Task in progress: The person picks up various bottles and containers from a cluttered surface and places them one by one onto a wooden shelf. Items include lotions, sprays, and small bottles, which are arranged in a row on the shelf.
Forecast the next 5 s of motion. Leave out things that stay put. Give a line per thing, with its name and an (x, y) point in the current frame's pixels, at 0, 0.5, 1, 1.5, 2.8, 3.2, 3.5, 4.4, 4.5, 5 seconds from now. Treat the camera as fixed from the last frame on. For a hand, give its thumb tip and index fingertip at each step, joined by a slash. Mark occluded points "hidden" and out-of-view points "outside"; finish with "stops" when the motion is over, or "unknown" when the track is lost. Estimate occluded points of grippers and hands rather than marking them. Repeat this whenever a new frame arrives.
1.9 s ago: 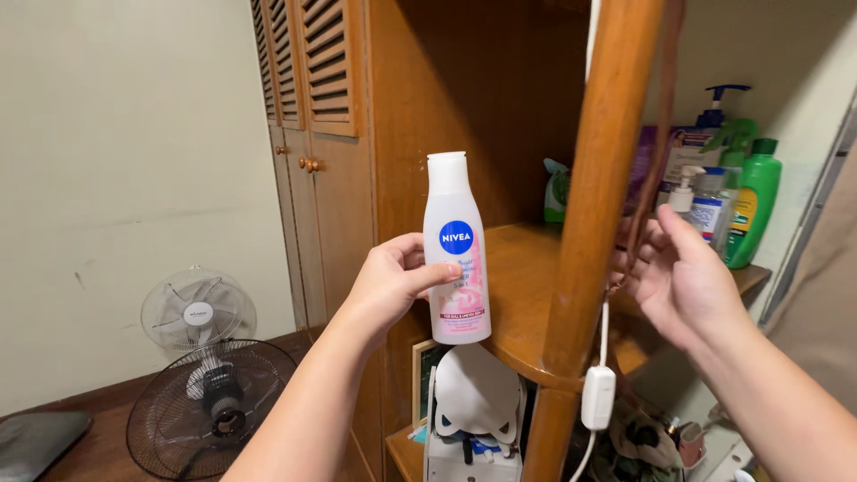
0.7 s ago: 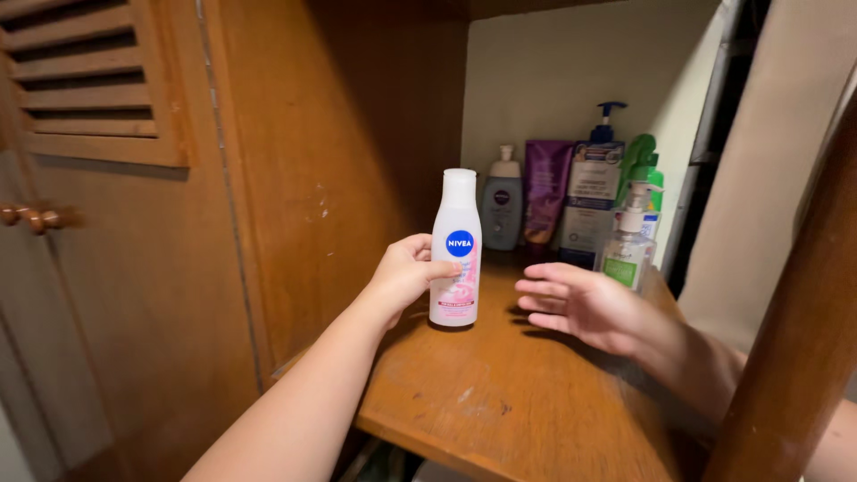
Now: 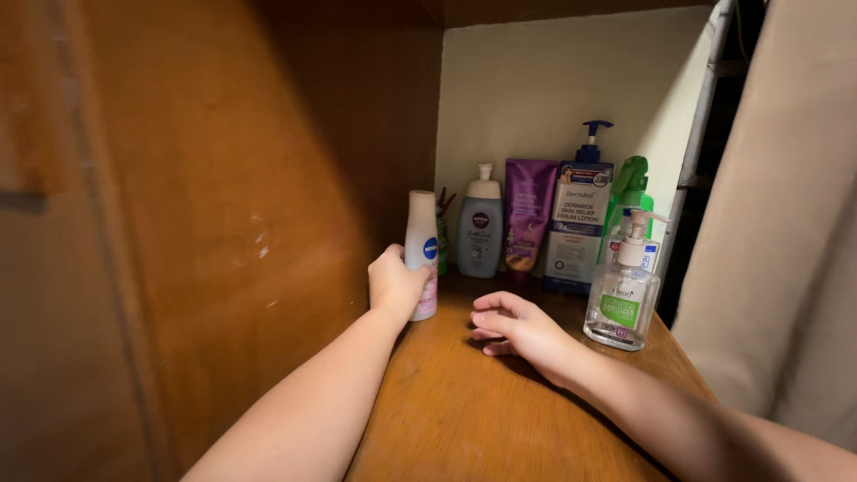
white Nivea bottle with pink label: (422, 256) (416, 226) (417, 224) (415, 224) (413, 233) stops
left hand: (430, 270)/(409, 257) (427, 253)/(402, 244) (429, 253)/(404, 243) (422, 259)/(401, 247) (281, 332)/(469, 303) unknown
right hand: (481, 317)/(475, 307) (505, 282)/(477, 298) (507, 283)/(477, 304) (516, 273)/(477, 298) outside/(751, 340) outside outside outside outside outside

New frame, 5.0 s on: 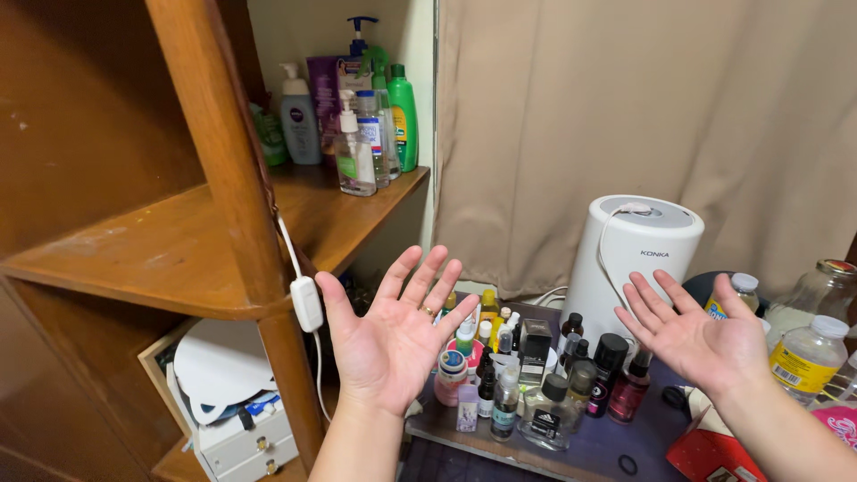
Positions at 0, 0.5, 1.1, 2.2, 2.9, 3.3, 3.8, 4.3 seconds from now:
black TRESemme hairspray can: (604, 375) (604, 375) (596, 376) (527, 293) (247, 284) (132, 252) (116, 198) (159, 172)
left hand: (314, 273)/(417, 249) (380, 298)/(463, 278) (409, 312)/(480, 301) (556, 343)/(520, 299) (250, 334)/(224, 302) (89, 291)/(85, 264) (66, 221)/(68, 205) (124, 187)/(121, 177)
right hand: (722, 275)/(657, 273) (619, 346)/(620, 320) (609, 372)/(604, 337) (566, 262)/(553, 220) (404, 125)/(324, 160) (403, 163)/(327, 162) (382, 159)/(314, 156) (308, 145)/(261, 153)

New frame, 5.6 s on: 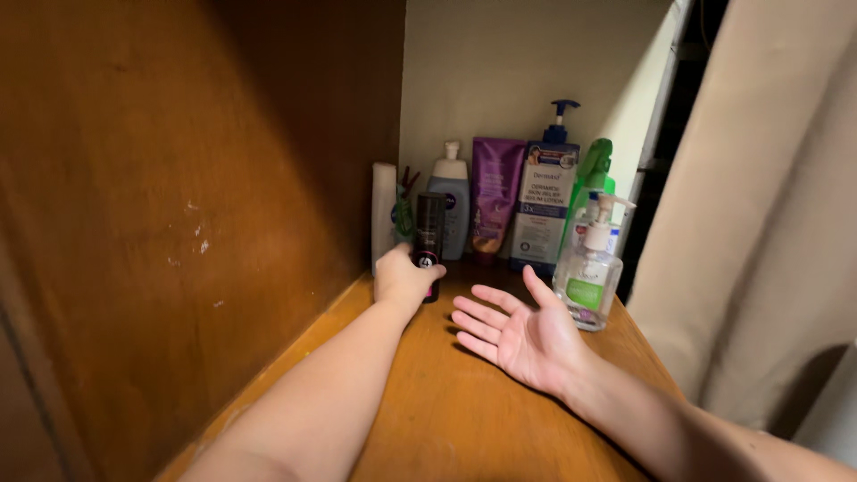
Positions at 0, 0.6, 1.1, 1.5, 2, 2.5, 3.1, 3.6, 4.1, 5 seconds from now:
black TRESemme hairspray can: (427, 248) (434, 226) (430, 220) (431, 217) (424, 216) (424, 213) (431, 222) stops
left hand: (443, 269)/(422, 257) (446, 251)/(427, 239) (441, 245)/(425, 234) (441, 245)/(422, 232) (435, 240)/(414, 231) (428, 241)/(414, 233) (451, 270)/(427, 274) (418, 239)/(453, 293) (382, 334)/(533, 369) unknown
right hand: (527, 268)/(471, 287) (541, 259)/(482, 276) (577, 258)/(480, 258) (572, 255)/(479, 260) (566, 254)/(475, 264) (567, 251)/(478, 263) (562, 253)/(476, 270) (653, 275)/(531, 286) outside/(749, 357) outside

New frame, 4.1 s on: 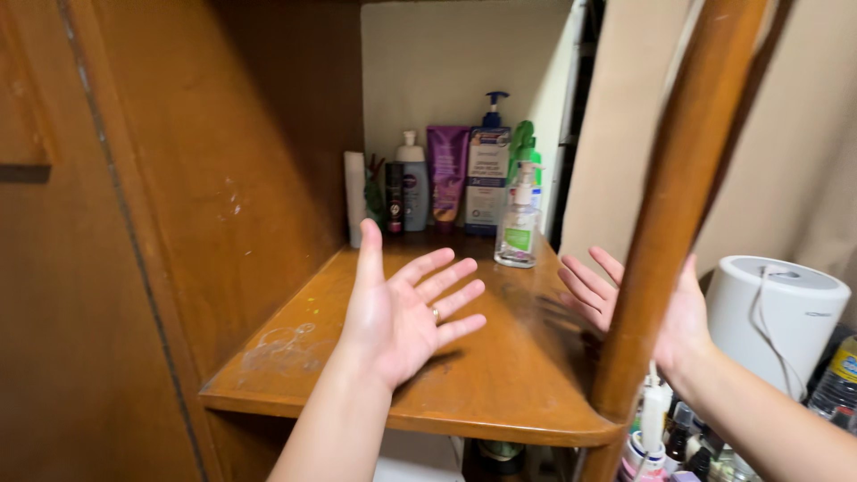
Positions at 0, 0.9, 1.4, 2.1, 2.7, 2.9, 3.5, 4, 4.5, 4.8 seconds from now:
small gold spray can with gray cap: hidden (809, 463) (809, 463) (779, 458) outside outside outside (757, 427) (530, 357) (460, 313)
left hand: (364, 224)/(451, 254) (677, 348)/outside (740, 368)/(855, 383) (755, 413)/(816, 413) (799, 408)/outside (850, 426)/(844, 429) outside outside/(749, 457) (573, 406)/(536, 378) (492, 358)/(458, 334)
right hand: (695, 251)/(596, 253) outside outside (765, 455)/(774, 446) (843, 426)/outside outside outside (856, 310)/(765, 340) (726, 259)/(658, 274) (682, 254)/(612, 260)

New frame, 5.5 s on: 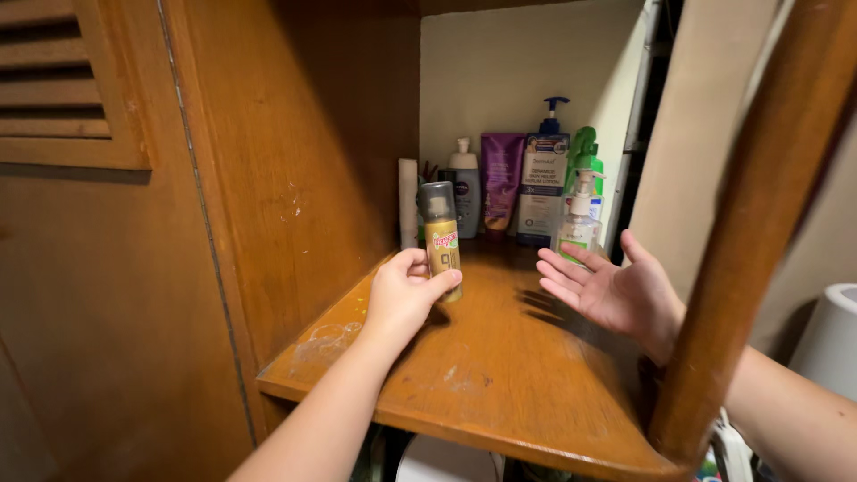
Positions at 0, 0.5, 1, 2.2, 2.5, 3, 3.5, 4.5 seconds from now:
small gold spray can with gray cap: (442, 242) (447, 229) (436, 213) stops
left hand: (455, 275)/(443, 262) (453, 256)/(433, 243) (442, 234)/(429, 227) (443, 232)/(429, 221) (441, 231)/(430, 221) (444, 234)/(438, 240) (439, 205)/(456, 236) (506, 348)/(606, 331)
right hand: (625, 231)/(558, 244) (527, 221)/(492, 243) (525, 220)/(489, 237) (528, 215)/(484, 236) (530, 215)/(485, 236) (538, 214)/(485, 236) (619, 220)/(539, 241) outside

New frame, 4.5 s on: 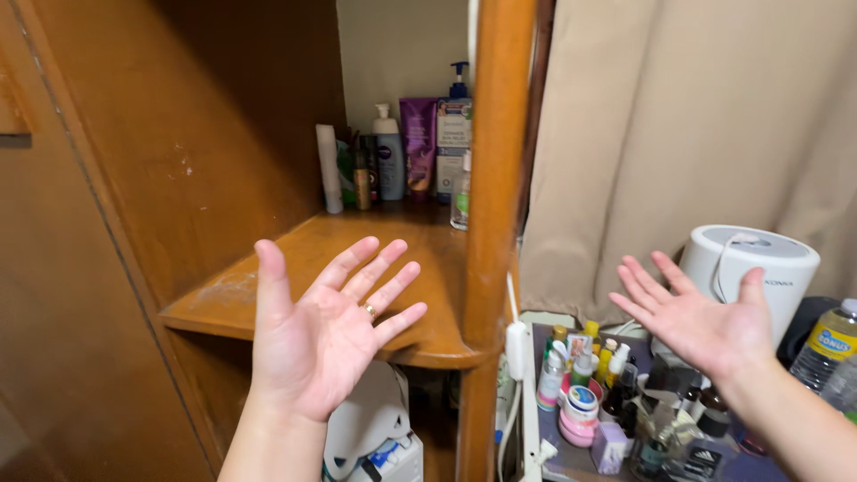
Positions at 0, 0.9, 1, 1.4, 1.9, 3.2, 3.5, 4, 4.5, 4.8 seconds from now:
red body mist spray bottle: (753, 440) (753, 440) (753, 440) (753, 440) (760, 410) (807, 346) (727, 329) (598, 337) (432, 292) (380, 258)
left hand: (257, 243)/(376, 244) (511, 352)/(613, 351) (521, 350)/(619, 350) (559, 337)/(628, 341) (574, 330)/(623, 338) (666, 378)/(645, 367) (722, 399)/(677, 354) (653, 401)/(606, 347) (448, 346)/(424, 293) (364, 306)/(356, 264)
right hand: (766, 268)/(657, 257) outside/(823, 336) outside/(836, 343) outside (776, 392)/(785, 388) (811, 345)/(836, 331) (743, 328)/(747, 312) (629, 344)/(612, 304) (440, 348)/(431, 299) (362, 293)/(366, 268)

